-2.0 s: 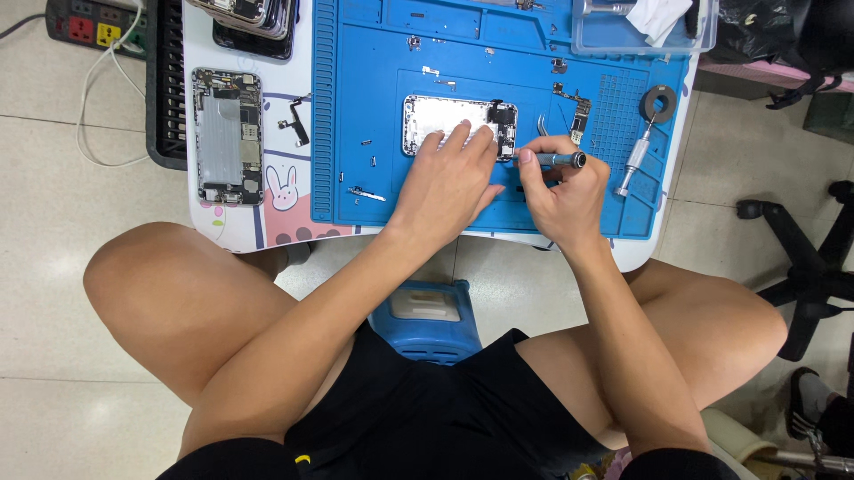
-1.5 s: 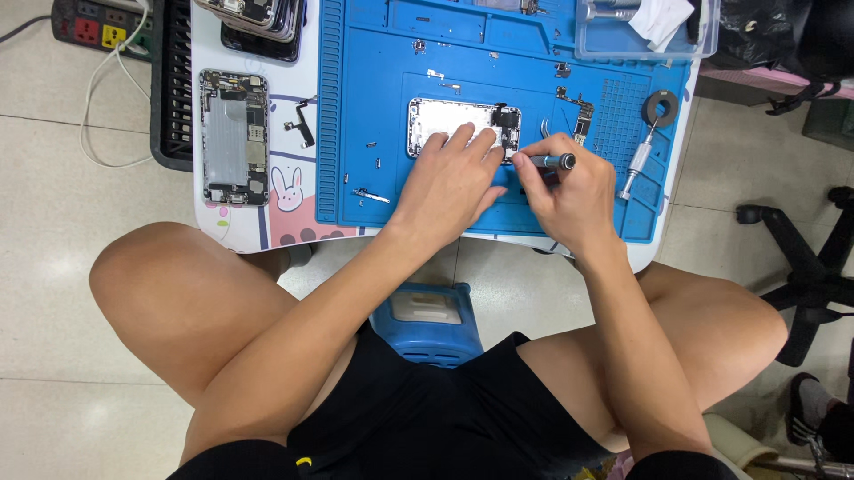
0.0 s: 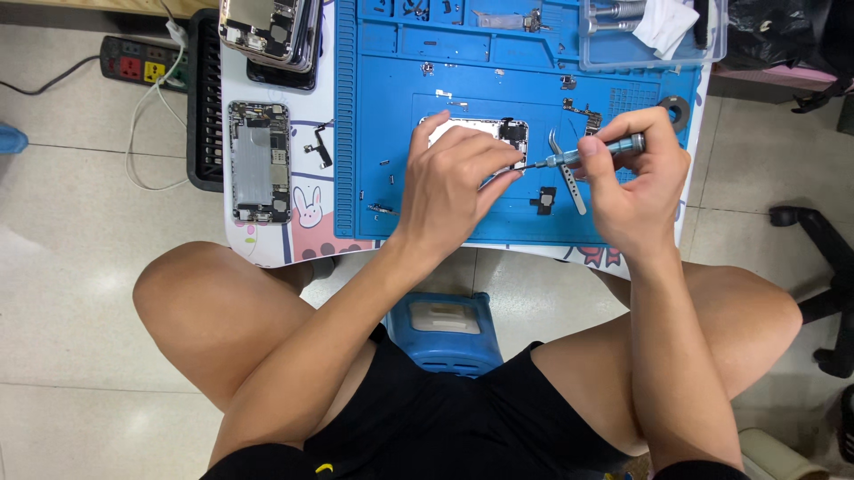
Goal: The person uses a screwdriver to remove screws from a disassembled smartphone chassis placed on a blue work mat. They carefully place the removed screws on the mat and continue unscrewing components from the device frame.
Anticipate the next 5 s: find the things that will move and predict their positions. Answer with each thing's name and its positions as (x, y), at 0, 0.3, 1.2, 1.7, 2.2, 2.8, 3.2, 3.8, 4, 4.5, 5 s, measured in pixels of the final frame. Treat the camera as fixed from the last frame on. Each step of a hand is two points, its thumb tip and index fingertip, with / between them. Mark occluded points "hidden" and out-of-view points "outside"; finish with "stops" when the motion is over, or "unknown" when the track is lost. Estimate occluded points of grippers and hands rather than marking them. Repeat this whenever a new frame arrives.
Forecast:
blue precision screwdriver: (584, 153) (602, 151) (603, 154) (608, 153) (644, 138) (688, 159) (684, 166) (681, 160) (671, 169) (682, 173) (678, 158)
left hand: (516, 171)/(521, 160) (519, 165)/(521, 162) (518, 162)/(521, 163) (518, 160)/(526, 158) (533, 163)/(527, 164) (531, 161)/(540, 150) (522, 169)/(528, 169) (506, 167)/(512, 166) (501, 169)/(504, 167) (512, 171)/(509, 173) (520, 182)/(517, 182)
right hand: (587, 135)/(598, 141) (614, 126)/(624, 133) (614, 135)/(623, 140) (614, 131)/(626, 140) (658, 115)/(667, 131) (687, 170)/(699, 162) (679, 169)/(691, 165) (677, 161)/(685, 154) (682, 174)/(694, 173) (679, 188)/(690, 192) (684, 147)/(682, 152)

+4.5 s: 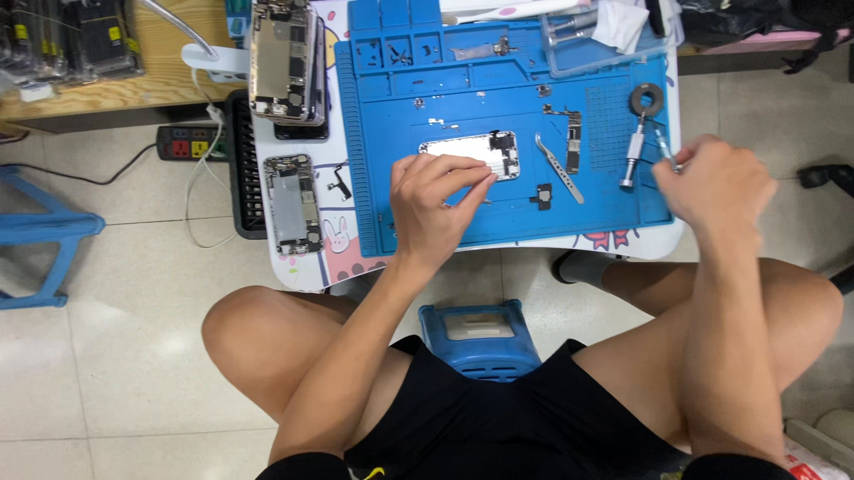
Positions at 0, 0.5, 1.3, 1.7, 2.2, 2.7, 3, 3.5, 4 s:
blue precision screwdriver: (666, 151) (642, 138) (638, 158) (574, 191) stops
left hand: (493, 174)/(490, 176) (501, 182)/(498, 182) (501, 204)/(503, 204) (497, 204)/(500, 203) stops
right hand: (666, 165)/(679, 167) (645, 127)/(645, 131) (604, 155)/(596, 160) (539, 192)/(544, 190) (525, 192)/(531, 192) (530, 195)/(534, 194) stops

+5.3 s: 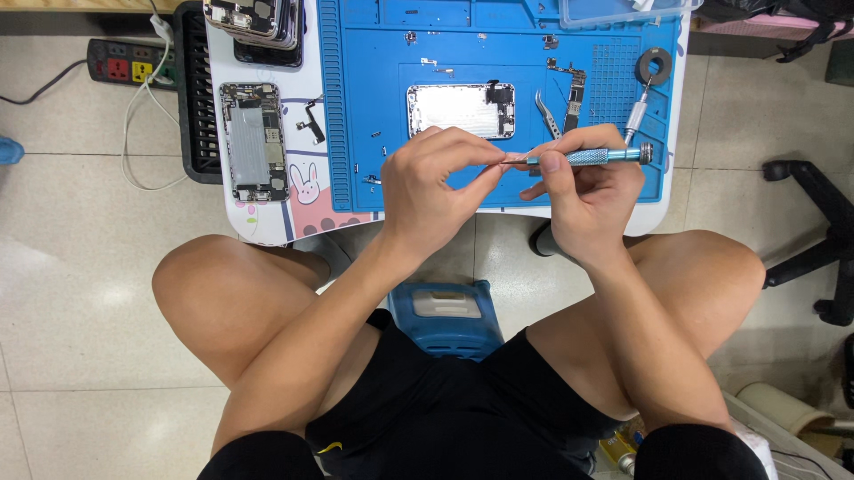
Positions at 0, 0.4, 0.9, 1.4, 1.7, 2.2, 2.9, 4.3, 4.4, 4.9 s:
blue precision screwdriver: (586, 157) (587, 157) (587, 158) (587, 159) (585, 152) (570, 109) (543, 120) (516, 125) (513, 127) hidden
left hand: (496, 158)/(505, 157) (499, 154)/(507, 157) (499, 156)/(506, 159) (499, 156)/(506, 156) (502, 160)/(500, 149) (503, 171)/(492, 126) (502, 168)/(497, 116) (496, 173)/(485, 134) (496, 173)/(482, 139) (496, 174)/(486, 131)
right hand: (548, 155)/(550, 155) (553, 154)/(555, 154) (552, 155)/(554, 155) (548, 154)/(550, 157) (550, 148)/(550, 150) (544, 104)/(544, 110) (514, 120)/(520, 124) (529, 103)/(518, 106) (517, 102)/(509, 97) (519, 105)/(517, 90)

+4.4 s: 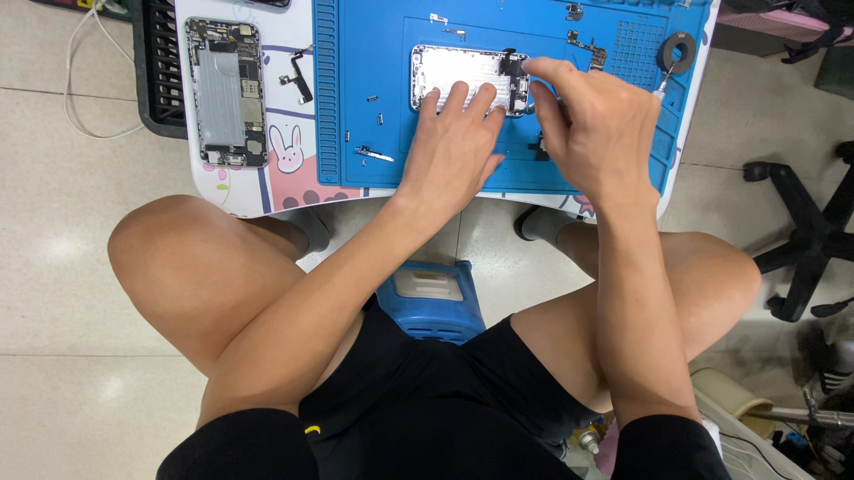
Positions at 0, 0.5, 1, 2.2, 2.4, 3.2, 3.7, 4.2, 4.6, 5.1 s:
blue precision screwdriver: (532, 108) hidden hidden hidden hidden hidden hidden (547, 110) (607, 99) (625, 101)
left hand: (500, 156)/(490, 116) (501, 157)/(495, 109) (499, 157)/(495, 108) (501, 157)/(497, 104) (502, 157)/(497, 109) (503, 154)/(493, 110) (504, 156)/(496, 106) (502, 158)/(500, 104) (519, 121)/(514, 90) (546, 118)/(549, 100)
right hand: (541, 79)/(532, 73) (542, 84)/(540, 65) (531, 87)/(534, 78) (533, 91)/(541, 84) (534, 92)/(534, 76) (534, 92)/(545, 62) (519, 89)/(532, 66) (561, 90)/(560, 74) (612, 77)/(604, 70) (647, 74)/(641, 74)

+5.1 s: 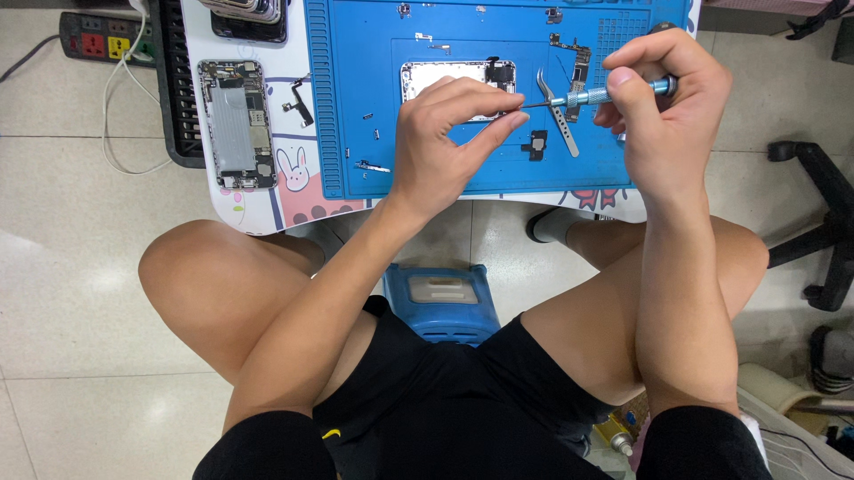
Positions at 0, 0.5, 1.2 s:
blue precision screwdriver: (600, 95) (605, 96) (609, 80)
right hand: (617, 68)/(612, 68) (604, 65)/(614, 55) (586, 83)/(583, 73)

